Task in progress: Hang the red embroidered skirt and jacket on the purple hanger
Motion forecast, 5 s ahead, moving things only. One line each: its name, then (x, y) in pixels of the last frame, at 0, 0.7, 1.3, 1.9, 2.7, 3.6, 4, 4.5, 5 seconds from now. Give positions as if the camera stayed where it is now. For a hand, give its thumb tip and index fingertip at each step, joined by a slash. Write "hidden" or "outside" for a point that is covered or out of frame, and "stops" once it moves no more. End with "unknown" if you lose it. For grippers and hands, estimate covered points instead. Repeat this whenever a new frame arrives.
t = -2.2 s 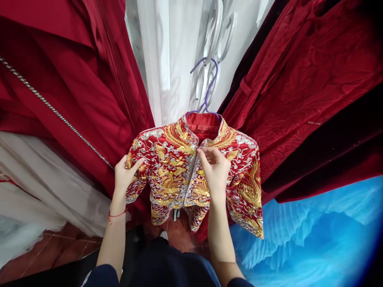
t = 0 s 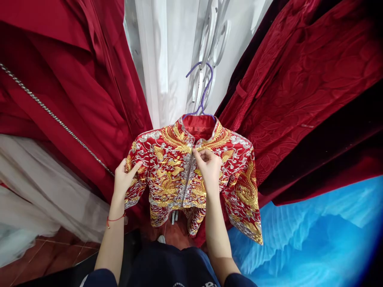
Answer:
left hand: (141, 163)/(137, 162) (141, 175)/(138, 173) (131, 187)/(127, 186) (133, 187)/(126, 184) (155, 132)/(152, 130) (150, 135)/(147, 136) (148, 132)/(149, 134) (150, 137)/(145, 135) (191, 166)/(187, 149)
right hand: (194, 149)/(197, 160) (241, 172)/(253, 167) (244, 189)/(248, 194) (258, 200)/(262, 204) (231, 146)/(236, 140) (243, 149)/(243, 144) (245, 144)/(243, 143) (240, 151)/(243, 148) (192, 168)/(194, 155)

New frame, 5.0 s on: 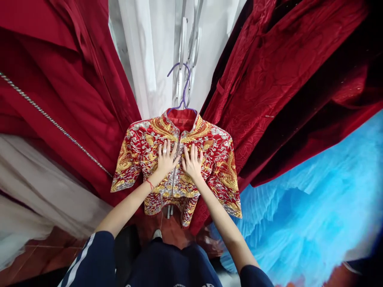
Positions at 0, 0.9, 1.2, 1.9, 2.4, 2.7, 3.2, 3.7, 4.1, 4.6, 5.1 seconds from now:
left hand: (180, 156)/(176, 141) (162, 199)/(161, 184) (169, 210)/(173, 211) (171, 177)/(174, 179) (164, 159)/(164, 152) (169, 156)/(165, 145) (168, 159)/(165, 146) (167, 157)/(166, 149) (166, 156)/(167, 154) (176, 141)/(173, 148) (175, 163)/(173, 168)
right hand: (181, 159)/(183, 147) (176, 189)/(175, 175) (174, 189)/(170, 183) (177, 138)/(178, 141) (177, 136)/(177, 141) (175, 137)/(171, 144) (177, 141)/(172, 149) (178, 143)/(174, 151) (178, 145)/(174, 155) (177, 153)/(175, 164) unknown

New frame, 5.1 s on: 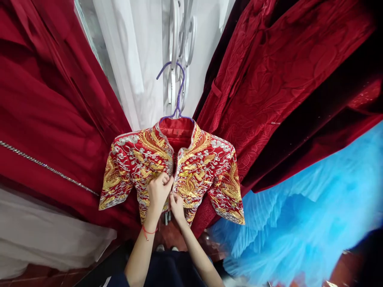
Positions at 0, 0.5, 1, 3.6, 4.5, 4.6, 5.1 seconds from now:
red and gold embroidered jacket: (175, 170) (176, 169) (181, 169) (223, 192) (232, 200) (237, 201) (243, 219)
red embroidered skirt: (180, 223) (180, 223) (180, 223) (180, 223) (163, 185) (163, 189) (176, 214)
left hand: (171, 176)/(169, 182) (164, 190)/(163, 198) (149, 190)/(142, 191) (122, 149)/(124, 147) (125, 140)/(122, 136) (125, 141)/(121, 137) (131, 154)/(119, 142)

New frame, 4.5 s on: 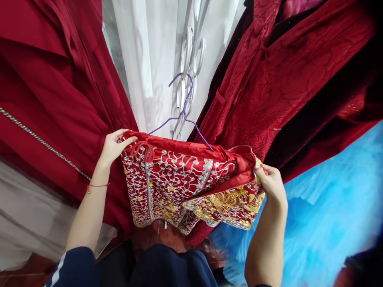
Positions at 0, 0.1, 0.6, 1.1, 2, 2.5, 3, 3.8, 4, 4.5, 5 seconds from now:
red and gold embroidered jacket: (233, 199) (239, 200) (257, 223) outside hidden outside hidden outside outside hidden hidden
red embroidered skirt: (171, 179) (170, 182) (172, 193) (165, 176) stops
left hand: (137, 138)/(133, 134) (137, 139)/(133, 135) (143, 150)/(133, 139) (211, 259)/(190, 208) outside outside outside unknown
right hand: (248, 167)/(247, 168) (258, 175)/(259, 172) (260, 192)/(261, 199) (194, 228)/(194, 221) outside (142, 281)/(140, 258) unknown

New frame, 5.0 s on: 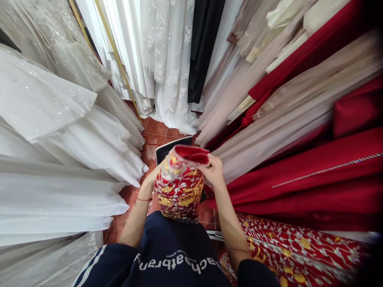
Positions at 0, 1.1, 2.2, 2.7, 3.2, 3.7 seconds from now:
red and gold embroidered jacket: (181, 185) (179, 145) (257, 199) stops
red embroidered skirt: (290, 251) (290, 251) outside (348, 284) outside outside
left hand: (167, 159)/(172, 158) (165, 152)/(162, 146) (286, 242)/(283, 239) unknown
right hand: (193, 164)/(193, 163) (174, 147)/(173, 138) outside unknown

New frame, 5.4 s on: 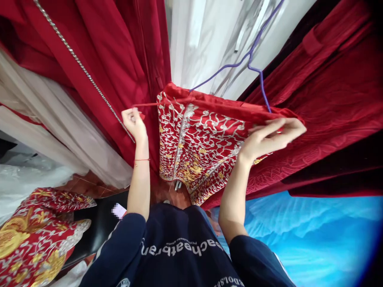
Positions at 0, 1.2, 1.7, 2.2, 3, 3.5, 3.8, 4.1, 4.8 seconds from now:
red embroidered skirt: (203, 147) (202, 150) (202, 148) (207, 150) (207, 139) (210, 141) (210, 139) (207, 140) (207, 148)
left hand: (130, 106)/(133, 111) (181, 102)/(176, 108) (160, 125)/(159, 138) unknown
right hand: (279, 121)/(271, 110) (193, 119)/(192, 120) (249, 156)/(242, 169) (191, 158)/(189, 163) (190, 116)/(187, 111) (186, 109)/(185, 113) (185, 112)/(187, 115) (185, 115)/(186, 121) (179, 149)/(178, 151)

